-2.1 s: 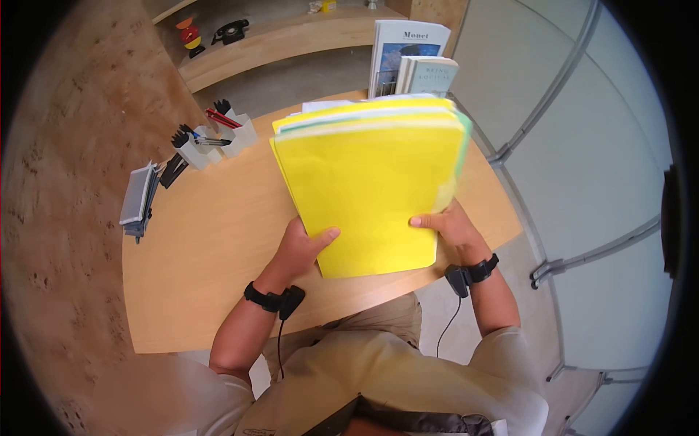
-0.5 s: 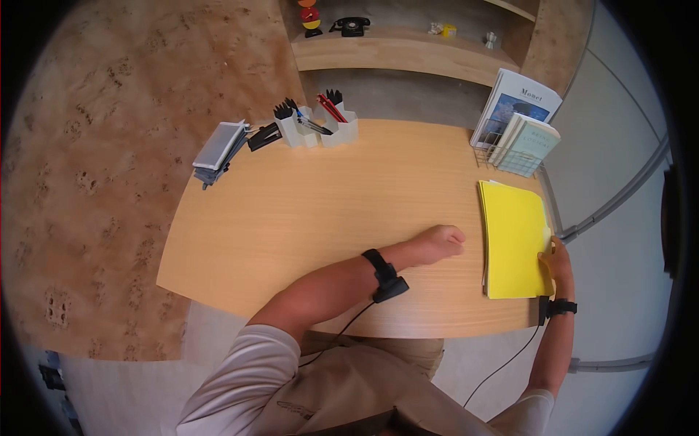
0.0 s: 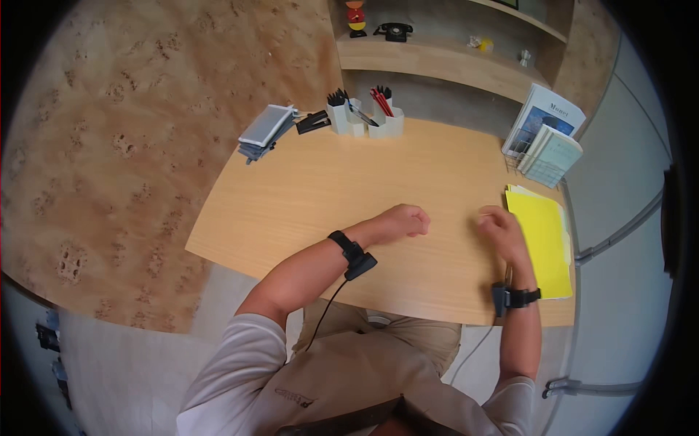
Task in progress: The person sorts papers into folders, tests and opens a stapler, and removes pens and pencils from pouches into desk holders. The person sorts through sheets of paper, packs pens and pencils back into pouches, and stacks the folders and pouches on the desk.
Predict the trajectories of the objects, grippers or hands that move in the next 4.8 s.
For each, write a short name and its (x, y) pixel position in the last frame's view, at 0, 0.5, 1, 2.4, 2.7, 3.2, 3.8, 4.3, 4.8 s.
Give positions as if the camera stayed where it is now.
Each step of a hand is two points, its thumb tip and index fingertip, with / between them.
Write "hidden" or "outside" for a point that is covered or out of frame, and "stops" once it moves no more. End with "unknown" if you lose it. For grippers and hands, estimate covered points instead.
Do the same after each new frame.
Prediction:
white mesh zipper pouch: (266, 124) (266, 124) (272, 128) (456, 231) (456, 225) (440, 186) (416, 190) (422, 178) (423, 179)
stack of dark gray mesh pouches: (263, 145) (263, 145) (278, 135) (455, 254) (429, 235) stops
left hand: (427, 228)/(426, 226) (292, 147)/(289, 143) (272, 145)/(257, 135) (435, 259)/(434, 233) (430, 248)/(429, 240) (410, 172)/(413, 162) (383, 181)/(387, 168) (385, 175)/(391, 166) (386, 173)/(391, 165)
right hand: (482, 221)/(481, 215) (428, 201)/(424, 201) (425, 207)/(421, 204) (470, 203)/(468, 198) (484, 195)/(480, 190) (469, 189)/(471, 176) (445, 177)/(445, 166) (448, 174)/(450, 164) (450, 181)/(455, 160)

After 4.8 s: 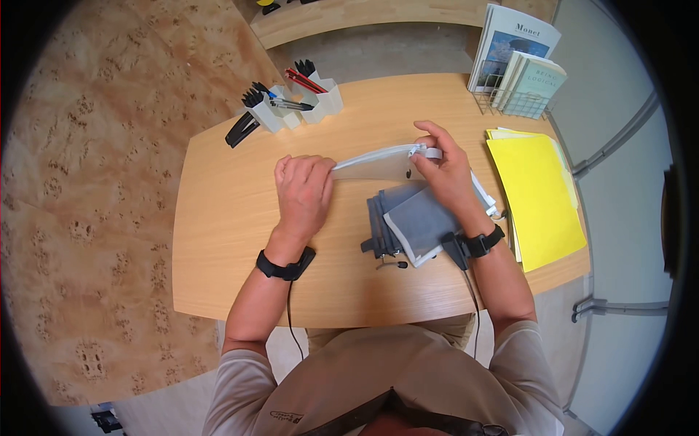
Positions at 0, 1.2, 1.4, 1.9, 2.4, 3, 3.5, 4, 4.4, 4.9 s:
white mesh zipper pouch: (379, 165) (380, 184) (381, 183) (387, 191) (372, 177) (365, 174) (364, 180) stops
bunch of black and clear pens: (292, 105) (292, 105) (292, 105) (292, 105) (292, 105) (292, 105) (294, 104) (294, 102) (295, 103) (264, 114)
left hand: (331, 174)/(333, 164) (348, 181)/(347, 168) (352, 185)/(353, 169) (366, 186)/(370, 165) (360, 190)/(358, 182) (296, 115)/(296, 118) (300, 99)/(296, 104) (301, 96)/(299, 98) (304, 97)/(303, 103) (256, 104)/(265, 104)
right hand: (414, 158)/(414, 129) (406, 171)/(408, 155) (405, 173)/(409, 159) (402, 180)/(410, 167) (405, 183)/(402, 172) (414, 173)/(417, 163) (410, 177)/(413, 168) stops

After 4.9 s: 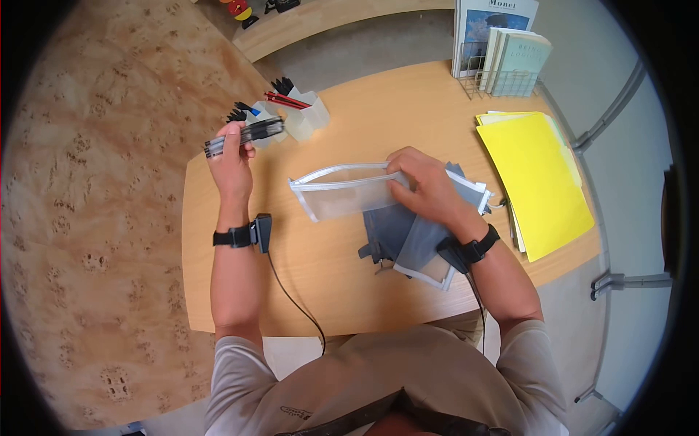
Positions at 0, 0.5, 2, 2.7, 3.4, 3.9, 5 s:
white mesh zipper pouch: (345, 192) (353, 200) (345, 199) (362, 199) (358, 182) (333, 234) (363, 214)
bunch of black and clear pens: (245, 135) (337, 178) (349, 211) (349, 219) (359, 200) hidden (372, 230)
white desk pen holder: (284, 122) (284, 122) (298, 128) (301, 134) stops
left hand: (236, 127)/(245, 126) (347, 185)/(338, 183) (311, 146)/(311, 142) (361, 188)/(359, 170) (312, 196)/(308, 199) (376, 220)/(384, 204) (308, 215)/(303, 215)
right hand: (395, 183)/(395, 173) (389, 190)/(387, 182) (391, 189)/(389, 181) (385, 183)/(382, 158) (405, 151)/(407, 139) (373, 239)/(355, 216) (395, 166)/(389, 163)

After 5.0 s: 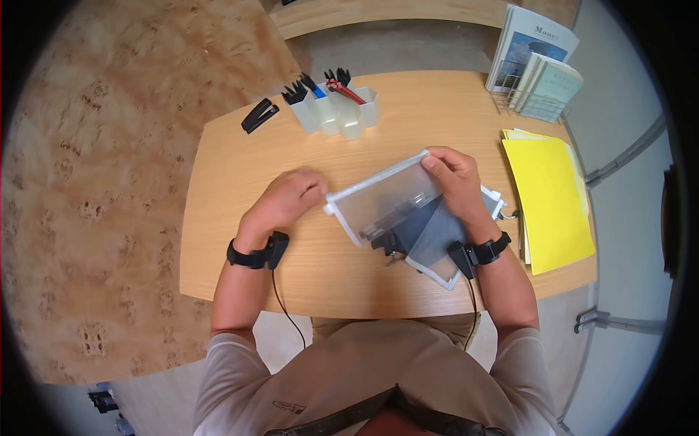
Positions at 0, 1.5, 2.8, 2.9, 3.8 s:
white mesh zipper pouch: (384, 201) (247, 202) stops
white mesh zipper pouch: (447, 240) (407, 194) (393, 186) (393, 185) (379, 168)
bunch of black and clear pens: (393, 217) (251, 211) stops
left hand: (332, 190)/(326, 190) (371, 178)/(374, 183) (397, 177)/(406, 162) (400, 176)/(407, 162) (276, 155)/(295, 135)
right hand: (427, 158)/(421, 154) (447, 156)/(440, 144) (406, 180)/(398, 172) (404, 178)/(401, 170) (420, 157)/(423, 150)

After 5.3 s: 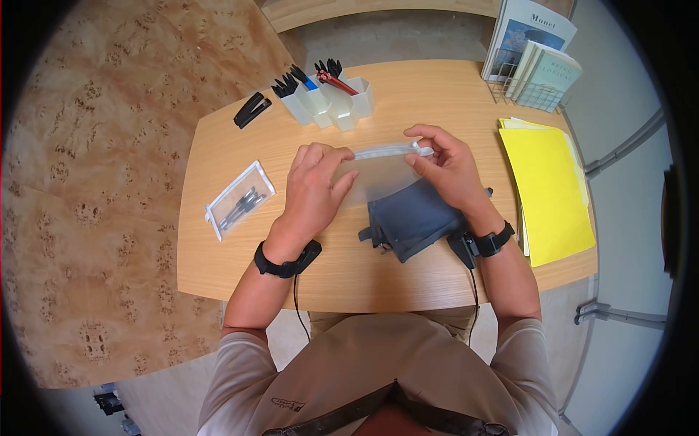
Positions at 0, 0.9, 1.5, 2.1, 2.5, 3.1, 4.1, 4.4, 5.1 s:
white mesh zipper pouch: (379, 174) (365, 177) (370, 189) (370, 192) (368, 194) (382, 179) (371, 165) (360, 177) (347, 193)
bunch of red pencils: (337, 83) (337, 83) (347, 79) (354, 76) (354, 74) (370, 159) (392, 161) (361, 186) (345, 203)
left hand: (351, 173)/(349, 157) (342, 123)/(334, 109) (356, 79)/(347, 71) (372, 80)/(363, 67) (367, 77)/(359, 76) (378, 163)/(369, 159) (340, 182)/(340, 163) (318, 182)/(316, 175) (314, 186)/(311, 183)
right hand: (409, 160)/(406, 135) (410, 155)/(412, 159) (410, 161)/(409, 162) (409, 163)/(410, 166) (408, 163)/(408, 161) (411, 160)/(408, 160) (412, 158)/(411, 142) (405, 174)/(408, 159) (332, 190)/(330, 179)

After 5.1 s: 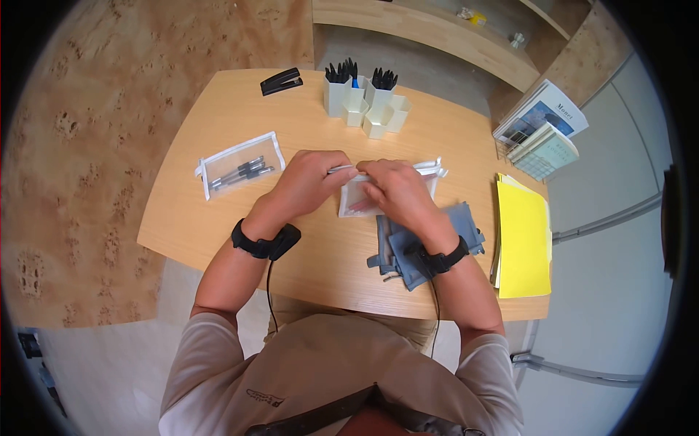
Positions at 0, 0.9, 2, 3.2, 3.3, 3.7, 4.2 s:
white mesh zipper pouch: (240, 166) (240, 166) (240, 166) (240, 166) (240, 166) (240, 166) (210, 152)
white mesh zipper pouch: (377, 192) (396, 192) (387, 192) (370, 206) (344, 193) (249, 176) (226, 153)
bunch of red pencils: (369, 201) (390, 196) (385, 195) (368, 208) (343, 195) (249, 172) hidden
left hand: (348, 175)/(343, 171) (373, 185)/(362, 178) (377, 173)/(372, 168) (335, 200)/(332, 195) (314, 189)/(309, 187) (249, 191)/(248, 156) (246, 176)/(238, 142)
right hand: (364, 185)/(365, 174) (373, 166)/(381, 167) (398, 164)/(397, 159) (422, 168)/(419, 161) (422, 166)/(419, 158) (435, 172)/(430, 169) (455, 175)/(449, 172)

